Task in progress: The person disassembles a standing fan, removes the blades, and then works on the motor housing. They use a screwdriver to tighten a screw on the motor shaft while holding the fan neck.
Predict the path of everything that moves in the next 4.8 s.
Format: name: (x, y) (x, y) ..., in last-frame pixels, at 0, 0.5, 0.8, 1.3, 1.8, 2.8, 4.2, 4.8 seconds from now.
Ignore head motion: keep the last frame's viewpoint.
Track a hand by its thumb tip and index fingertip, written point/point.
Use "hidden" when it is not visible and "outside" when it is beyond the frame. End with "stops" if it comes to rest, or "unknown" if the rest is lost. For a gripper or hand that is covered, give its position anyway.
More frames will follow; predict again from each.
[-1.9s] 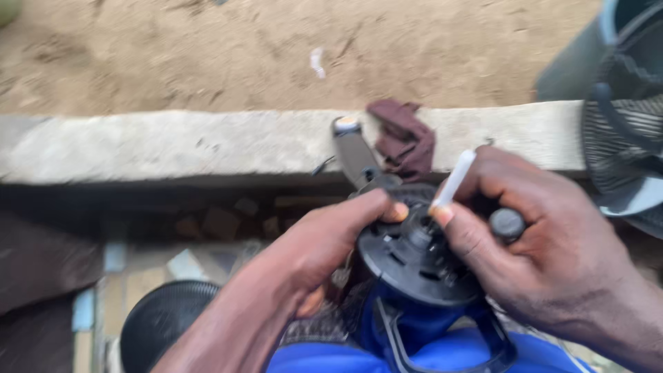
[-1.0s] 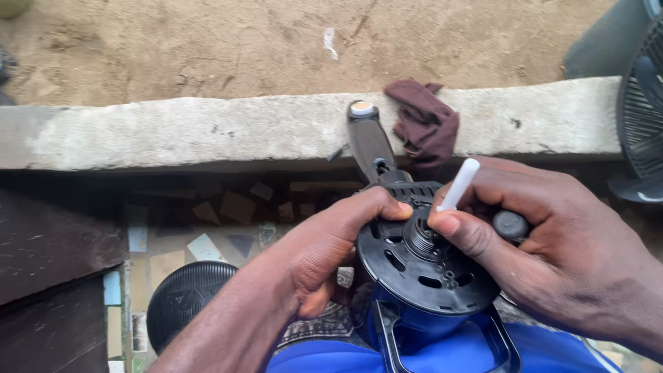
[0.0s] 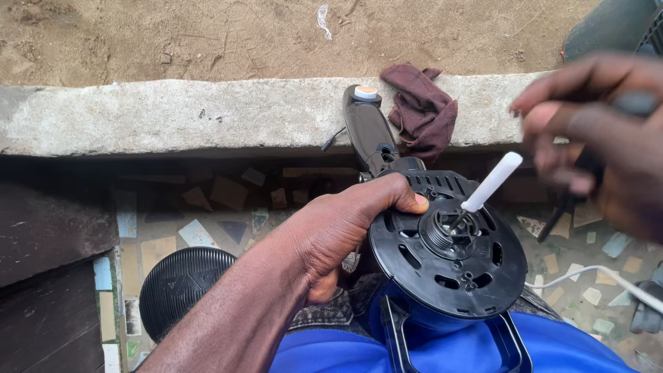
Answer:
black-handled screwdriver: (588, 166) (538, 102) (531, 111) (532, 114) (522, 111) (517, 119) (509, 113) (521, 125)
left hand: (415, 199)/(425, 216) (417, 199)/(425, 225) (421, 200)/(434, 210) (433, 159)/(453, 168) (442, 151)/(463, 159) (415, 196)/(419, 227) (418, 197)/(430, 219) (423, 204)/(433, 222)
right hand: (541, 116)/(526, 108) (578, 4)/(572, 52) (564, 2)/(558, 53) (564, 7)/(553, 62) (528, 67)/(519, 73) (509, 90)/(502, 73) (487, 97)/(501, 60) (475, 127)/(461, 77)

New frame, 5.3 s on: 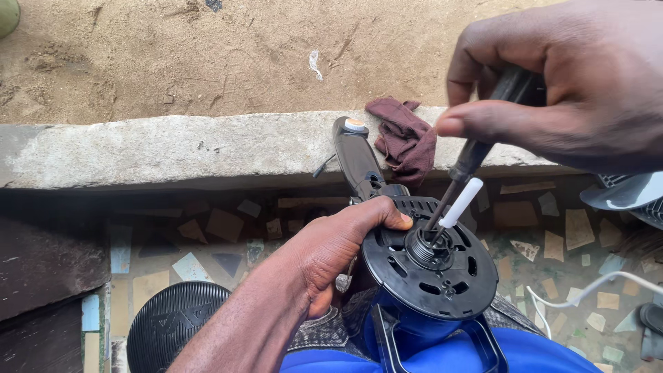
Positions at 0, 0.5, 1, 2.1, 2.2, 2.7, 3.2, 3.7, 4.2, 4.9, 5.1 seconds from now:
black fan motor housing with neck: (427, 263) (424, 265) (424, 262) (426, 256) (428, 261) (431, 259) (438, 252) (380, 249) (218, 243) (119, 230) (122, 228)
black-handled screwdriver: (477, 151) (468, 161) (467, 157) (468, 155) (463, 161) (467, 157) (463, 145) outside hidden hidden hidden
left hand: (401, 220)/(407, 241) (400, 223)/(409, 244) (398, 221)/(407, 242) (397, 216)/(402, 242) (401, 219)/(392, 252) (404, 219)/(391, 256) (411, 212)/(397, 250) (349, 223)/(363, 228) (147, 229)/(212, 204) (40, 214)/(136, 197) (47, 207)/(139, 195)
right hand: (442, 139)/(451, 104) (454, 150)/(445, 95) (449, 150)/(442, 100) (432, 165)/(406, 103) (457, 166)/(443, 124) (455, 165)/(445, 131) (451, 158)/(435, 114) outside (265, 147)/(270, 150) (255, 150)/(263, 151) (255, 150)/(263, 152)

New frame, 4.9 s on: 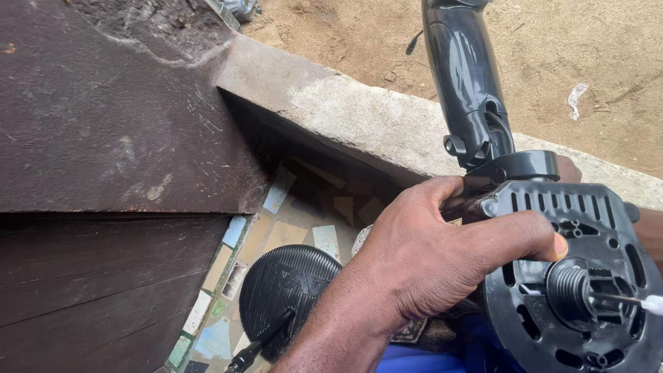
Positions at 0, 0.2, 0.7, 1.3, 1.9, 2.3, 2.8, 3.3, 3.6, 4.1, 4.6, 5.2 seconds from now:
black fan motor housing with neck: (565, 280) (576, 282) (608, 318) (600, 309) outside outside outside outside outside outside outside outside
black-handled screwdriver: hidden hidden hidden hidden (606, 172) outside outside outside outside outside outside outside
left hand: (543, 244)/(516, 229) (559, 243)/(531, 232) (595, 283)/(555, 271) (585, 275)/(545, 259) outside/(648, 298) outside outside outside outside outside outside outside
right hand: (465, 174)/(469, 178) (465, 175)/(470, 179) (463, 172)/(469, 176) (468, 181)/(477, 184) (575, 179)/(583, 187) outside outside outside outside outside outside outside

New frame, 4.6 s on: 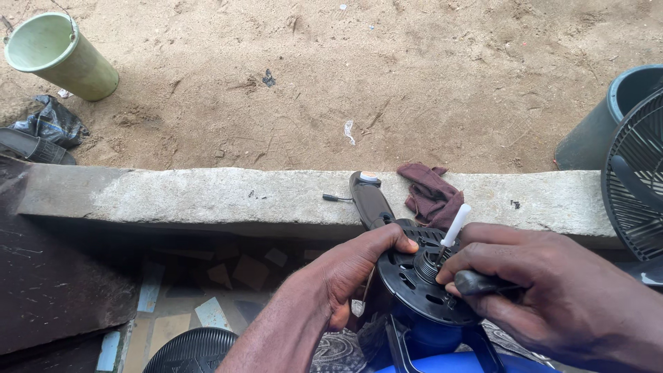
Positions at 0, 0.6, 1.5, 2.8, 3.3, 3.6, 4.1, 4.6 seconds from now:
black fan motor housing with neck: (423, 278) (432, 278) (438, 280) (436, 279) (437, 285) (439, 286) (438, 295) (441, 294)
black-handled screwdriver: (482, 283) (515, 198) (520, 215) (505, 212) (510, 217) (509, 217) (509, 234) (519, 232)
left hand: (409, 243)/(419, 262) (409, 241)/(410, 269) (408, 246)/(407, 278) (413, 247)/(402, 277) (421, 244)/(416, 268) (423, 246)/(416, 274) (426, 253)/(404, 284) (426, 253)/(408, 283)
right hand: (476, 305)/(450, 285) (527, 174)/(530, 181) (532, 184)/(530, 193) (483, 212)/(489, 185) (482, 216)/(497, 190) (467, 213)/(469, 181) (506, 227)/(514, 213) (518, 222)/(535, 210)

